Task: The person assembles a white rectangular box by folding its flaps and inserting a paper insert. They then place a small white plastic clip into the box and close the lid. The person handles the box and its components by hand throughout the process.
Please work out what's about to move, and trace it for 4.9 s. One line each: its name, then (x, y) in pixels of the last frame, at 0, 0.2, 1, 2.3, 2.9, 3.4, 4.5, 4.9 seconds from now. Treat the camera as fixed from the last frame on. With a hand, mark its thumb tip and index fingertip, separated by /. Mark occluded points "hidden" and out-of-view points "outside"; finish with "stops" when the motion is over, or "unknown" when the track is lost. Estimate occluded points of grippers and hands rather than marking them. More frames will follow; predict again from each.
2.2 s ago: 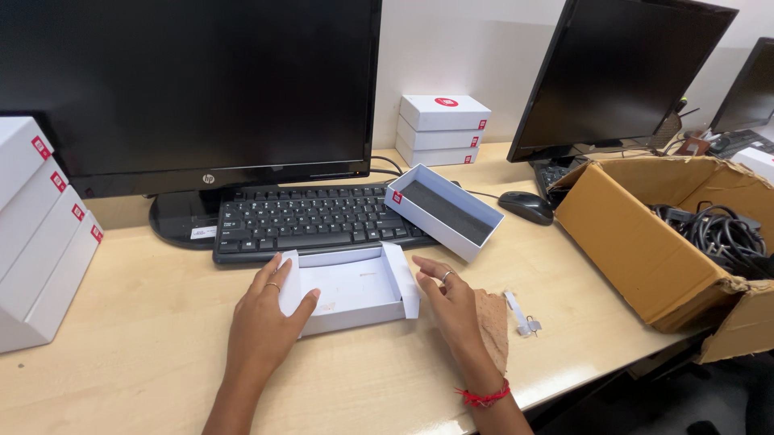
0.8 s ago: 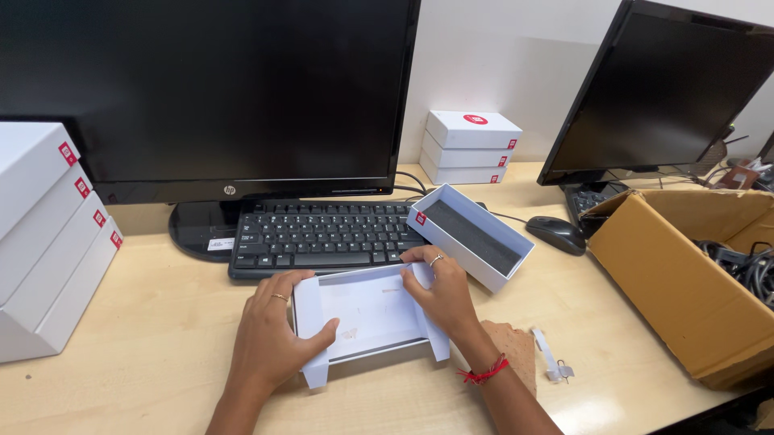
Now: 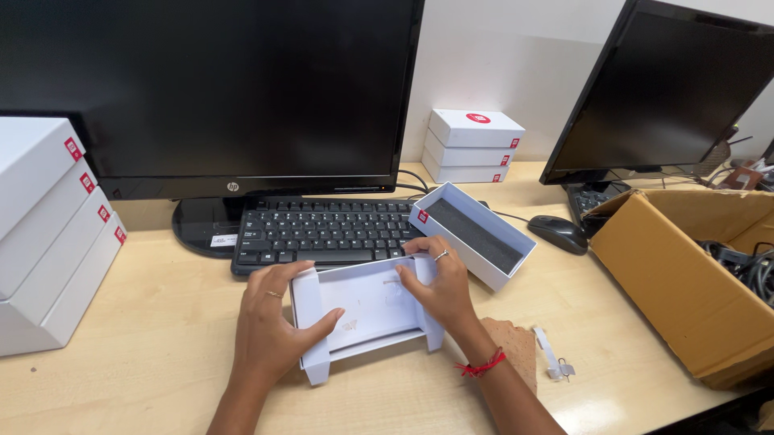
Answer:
left hand: (339, 314)/(310, 267) (337, 309)/(302, 262) (332, 299)/(305, 274) (323, 300)/(305, 289) (320, 301)/(300, 292) (337, 315)/(307, 293) (324, 313)/(299, 283) (316, 302)/(307, 288)
right hand: (400, 268)/(411, 251) (396, 268)/(411, 248) (400, 260)/(410, 254) (395, 264)/(399, 258) (395, 265)/(400, 260) stops

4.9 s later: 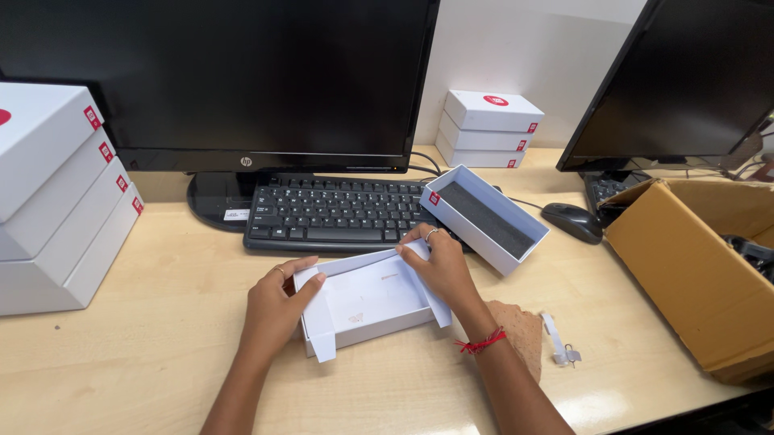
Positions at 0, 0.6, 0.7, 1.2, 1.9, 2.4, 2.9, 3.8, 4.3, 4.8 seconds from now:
left hand: (321, 277)/(313, 263) (297, 273)/(309, 268) (298, 273)/(309, 269) (295, 273)/(306, 269) (330, 297)/(314, 266) (327, 301)/(320, 272) (332, 309)/(330, 280) (439, 343)/(419, 313) (435, 326)/(415, 318) (436, 322)/(416, 319)
right hand: (400, 250)/(406, 247) (407, 242)/(414, 247) (407, 244)/(413, 249) (409, 252)/(415, 248) (422, 277)/(414, 250) (442, 329)/(420, 276) (439, 330)/(421, 272) (428, 333)/(422, 279) (428, 342)/(419, 288) (435, 323)/(422, 296)

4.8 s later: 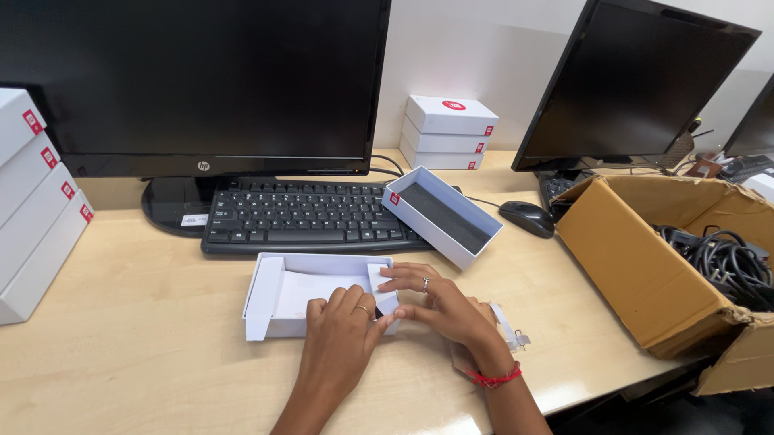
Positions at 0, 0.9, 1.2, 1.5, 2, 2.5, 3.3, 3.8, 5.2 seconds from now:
left hand: (394, 318)/(374, 317) (369, 313)/(361, 304) (230, 301)/(232, 280) (239, 316)/(248, 293) (257, 323)/(257, 289) (265, 317)/(258, 297) (268, 315)/(255, 307) (267, 312)/(258, 305) (290, 327)/(283, 292)
right hand: (393, 319)/(380, 293) (392, 307)/(384, 296) (304, 341)/(301, 295) (253, 337)/(261, 289) (270, 322)/(269, 285) (275, 313)/(268, 284) (276, 303)/(284, 290) (280, 303)/(287, 302) (328, 304)/(342, 270)

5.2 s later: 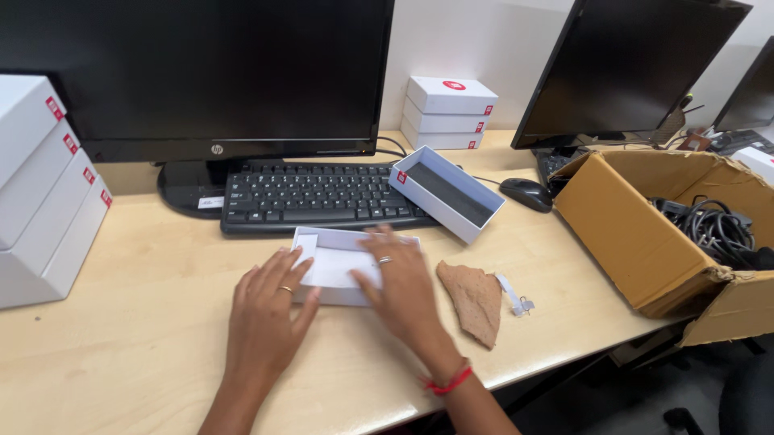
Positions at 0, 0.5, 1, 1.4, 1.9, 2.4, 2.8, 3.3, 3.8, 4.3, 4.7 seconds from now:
white box base with folded paper insert: (357, 266) (368, 253) (267, 258) (260, 257) stops
white box lid with red logo and black lining: (446, 193) (446, 193) (453, 190) (417, 228) (400, 246) (397, 258) (403, 254) (391, 260) (389, 263) (381, 265) (348, 255)
tan cleaning cloth: (473, 300) (473, 300) (473, 300) (473, 300) (441, 314) (472, 283) (471, 252) (347, 244) (333, 250) (417, 197) (407, 188)
left hand: (316, 292)/(307, 261) (348, 295)/(318, 285) (248, 290)/(207, 290) (348, 300)/(317, 268) (380, 309)/(369, 290) (425, 290)/(407, 286) (361, 255)/(366, 281) (312, 241)/(349, 259) (312, 240)/(342, 263) (309, 232)/(341, 249) (267, 219)/(301, 231)
right hand: (352, 270)/(362, 239) (373, 273)/(395, 260) (450, 245)/(465, 208) (401, 267)/(398, 243) (448, 314)/(456, 270) (481, 277)/(474, 269) (487, 238)/(479, 229) (369, 238)/(357, 223) (343, 247)/(340, 223) (431, 191)/(424, 191) (424, 190)/(416, 187)

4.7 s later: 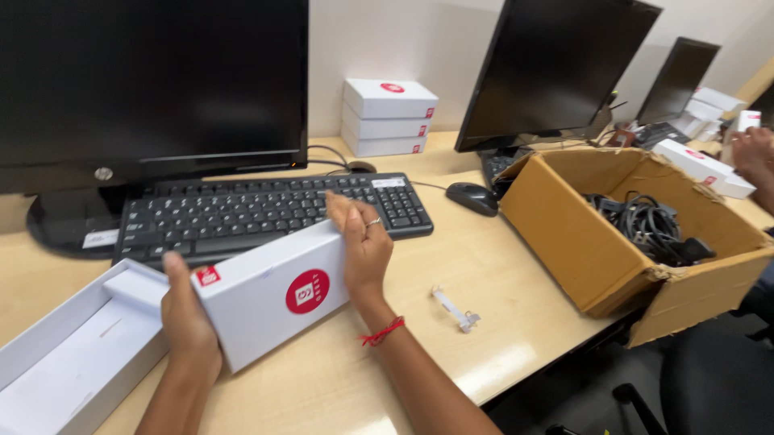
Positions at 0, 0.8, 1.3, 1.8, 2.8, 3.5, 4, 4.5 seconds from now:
white box lid with red logo and black lining: (276, 290) (288, 279) (289, 289) (277, 295) stops
tan cleaning cloth: (339, 208) (243, 276) (237, 252) (289, 231) (291, 229) stops
left hand: (170, 260)/(219, 266) (171, 278)/(228, 266) (176, 284)/(234, 271) (176, 286)/(230, 274) (177, 285)/(231, 275) (175, 285)/(230, 273) (176, 282)/(232, 271) (177, 279)/(235, 269)
right hand: (355, 211)/(348, 206) (255, 304)/(249, 258) (245, 259)/(237, 226) (299, 237)/(296, 209) (299, 235)/(298, 208) (299, 237)/(299, 209) (300, 244)/(315, 204) (300, 247)/(317, 204)

